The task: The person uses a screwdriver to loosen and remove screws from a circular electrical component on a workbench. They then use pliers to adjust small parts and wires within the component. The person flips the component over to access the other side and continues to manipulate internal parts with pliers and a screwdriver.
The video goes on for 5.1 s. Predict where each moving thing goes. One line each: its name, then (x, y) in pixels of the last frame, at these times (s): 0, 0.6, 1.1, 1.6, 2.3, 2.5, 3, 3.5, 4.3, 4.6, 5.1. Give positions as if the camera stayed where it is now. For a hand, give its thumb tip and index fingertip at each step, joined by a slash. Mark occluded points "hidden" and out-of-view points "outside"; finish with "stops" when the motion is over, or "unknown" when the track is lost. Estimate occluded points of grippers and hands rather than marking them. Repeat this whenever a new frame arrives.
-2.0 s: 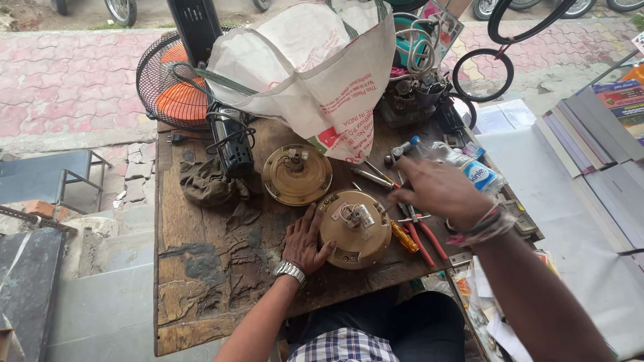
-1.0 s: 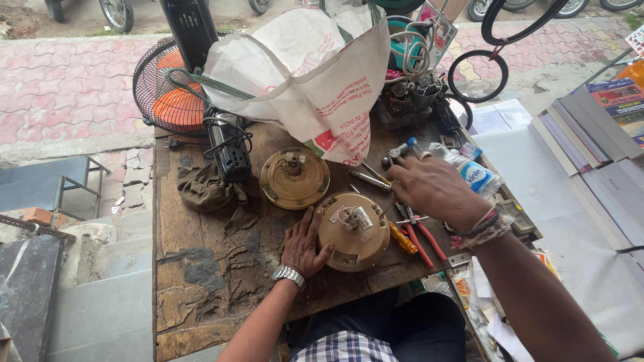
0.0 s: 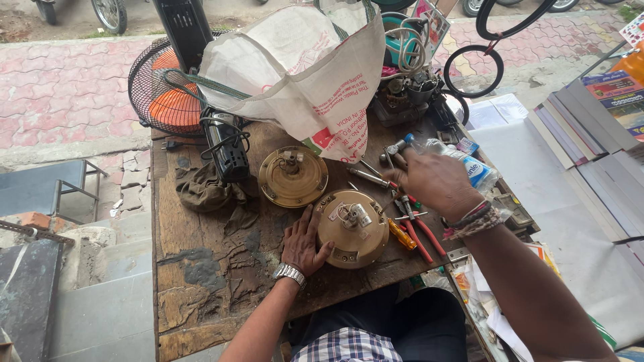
black-handled screwdriver: (399, 185) (391, 191) (401, 182) (398, 185) (394, 190) (392, 191) (423, 202) (428, 213) (436, 220) (425, 244) (422, 234)
right hand: (389, 182)/(405, 172) (393, 195)/(381, 175) (393, 188)/(391, 157) (398, 183)/(413, 177) (394, 179)/(402, 156) (401, 191)/(387, 180) (424, 199)/(428, 188) (433, 210)/(440, 207) (452, 219)/(455, 218) (447, 250)/(444, 249) (432, 249)/(428, 232)

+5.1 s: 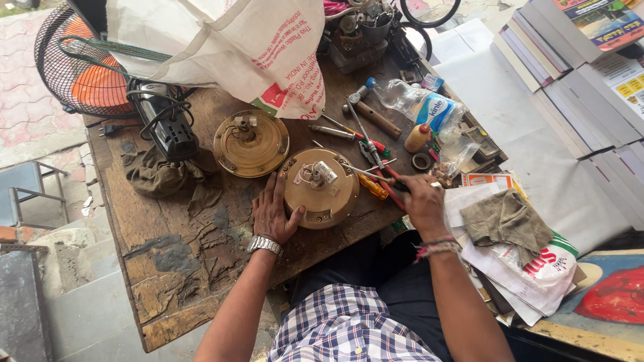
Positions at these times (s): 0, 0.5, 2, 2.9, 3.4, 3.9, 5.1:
black-handled screwdriver: (394, 182) (405, 173) hidden (421, 162) (408, 162) (408, 164) (393, 162)
right hand: (406, 194)/(400, 178) (361, 168)/(360, 156) (343, 162)/(347, 157) (372, 167)/(370, 163) (371, 165)/(370, 166) (368, 168)/(358, 162) (344, 188)/(350, 172)

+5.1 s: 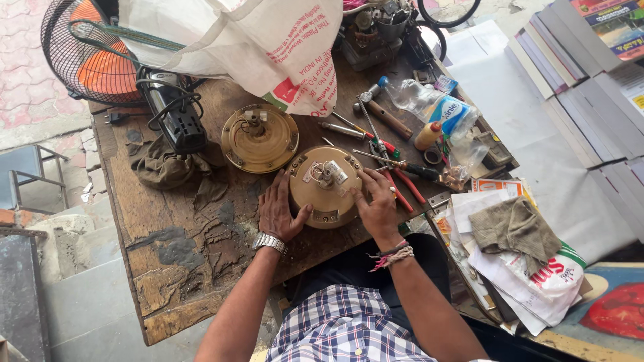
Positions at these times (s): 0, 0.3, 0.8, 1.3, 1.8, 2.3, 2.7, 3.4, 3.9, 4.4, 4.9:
black-handled screwdriver: (404, 166) (404, 166) (404, 166) (404, 166) (404, 166) (404, 166) (404, 166) (426, 158) (415, 156) (390, 131) (429, 165)
right hand: (353, 188)/(359, 172) (356, 165)/(358, 155) (352, 165)/(360, 161) (351, 165)/(357, 159) (381, 164)/(379, 152) (370, 160)/(370, 153) (373, 155)/(376, 151) (381, 163)/(374, 161) (378, 170)/(383, 173) (362, 161)/(367, 165) (378, 169)/(370, 165)

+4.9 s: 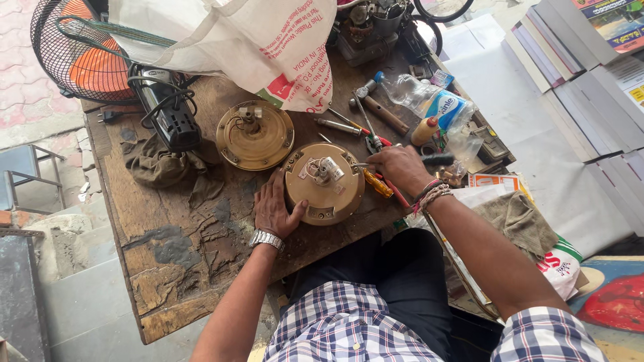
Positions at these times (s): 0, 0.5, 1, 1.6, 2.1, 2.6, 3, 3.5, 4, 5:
black-handled screwdriver: (423, 160) (415, 153) (397, 130) (389, 123) (410, 151) (417, 162) (405, 145) (374, 121) (414, 143) (418, 160)
right hand: (375, 165)/(367, 161) (380, 162)/(382, 168) (361, 151)/(365, 157) (357, 150)/(362, 153) (371, 159)/(374, 166) (372, 154)/(371, 157) (372, 154)/(376, 161) (356, 147)/(361, 150) (378, 151)/(379, 156) (366, 159)/(365, 153)

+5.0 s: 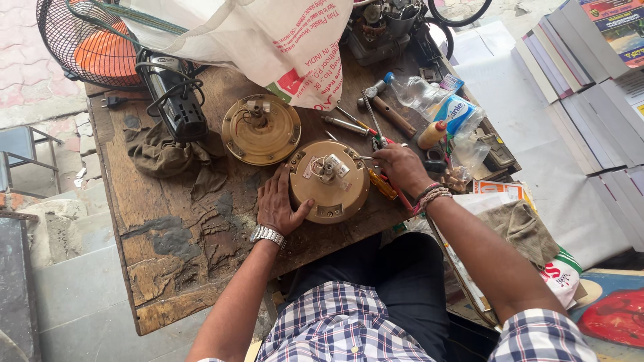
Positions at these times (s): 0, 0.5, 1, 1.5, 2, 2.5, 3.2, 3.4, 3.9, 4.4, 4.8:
small metal screw: hidden (356, 157) (357, 155) (358, 155) (357, 156) (357, 156) (356, 157) (344, 164) (310, 180) (274, 198) (282, 196)
left hand: (313, 201)/(285, 164) (313, 201)/(286, 164) (312, 201)/(285, 163) (313, 201)/(286, 163) (312, 201)/(285, 164) (312, 202)/(285, 164) (312, 201)/(284, 165) (312, 201)/(285, 165) (310, 200)/(283, 164) (270, 199)/(277, 194) (276, 196)/(282, 193)
right hand: (372, 159)/(371, 154) (356, 158)/(356, 153) (358, 155)/(361, 153) (358, 154)/(362, 151) (361, 155)/(362, 156) (364, 156)/(364, 153) (356, 160)/(355, 153) (353, 159)/(353, 152) (349, 148)/(356, 143) (279, 197)/(280, 199) (285, 197)/(284, 196)

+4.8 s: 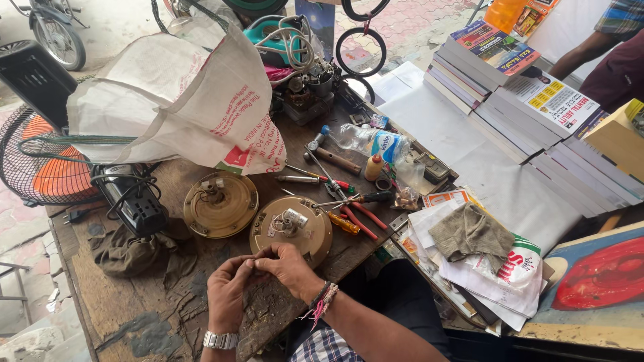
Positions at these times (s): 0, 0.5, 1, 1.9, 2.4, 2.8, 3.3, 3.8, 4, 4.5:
small metal screw: (253, 260) (252, 260) (254, 262) (256, 269) (255, 287) (252, 278) hidden hidden hidden hidden
left hand: (247, 262)/(253, 258) (244, 262)/(248, 259) (249, 263)/(254, 260) (250, 275)/(251, 267) (247, 292)/(250, 282) (249, 284)/(250, 275) (227, 286)/(222, 285) (223, 285)/(206, 281) (247, 274)/(227, 261) (304, 263)/(271, 220)
right hand: (256, 261)/(256, 259) (259, 263)/(254, 258) (260, 266)/(258, 260) (264, 268)/(260, 265) (261, 286)/(261, 284) (257, 277)/(254, 279) (252, 298)/(245, 294) (249, 314)/(242, 312) (268, 290)/(261, 286) (369, 198)/(365, 178)

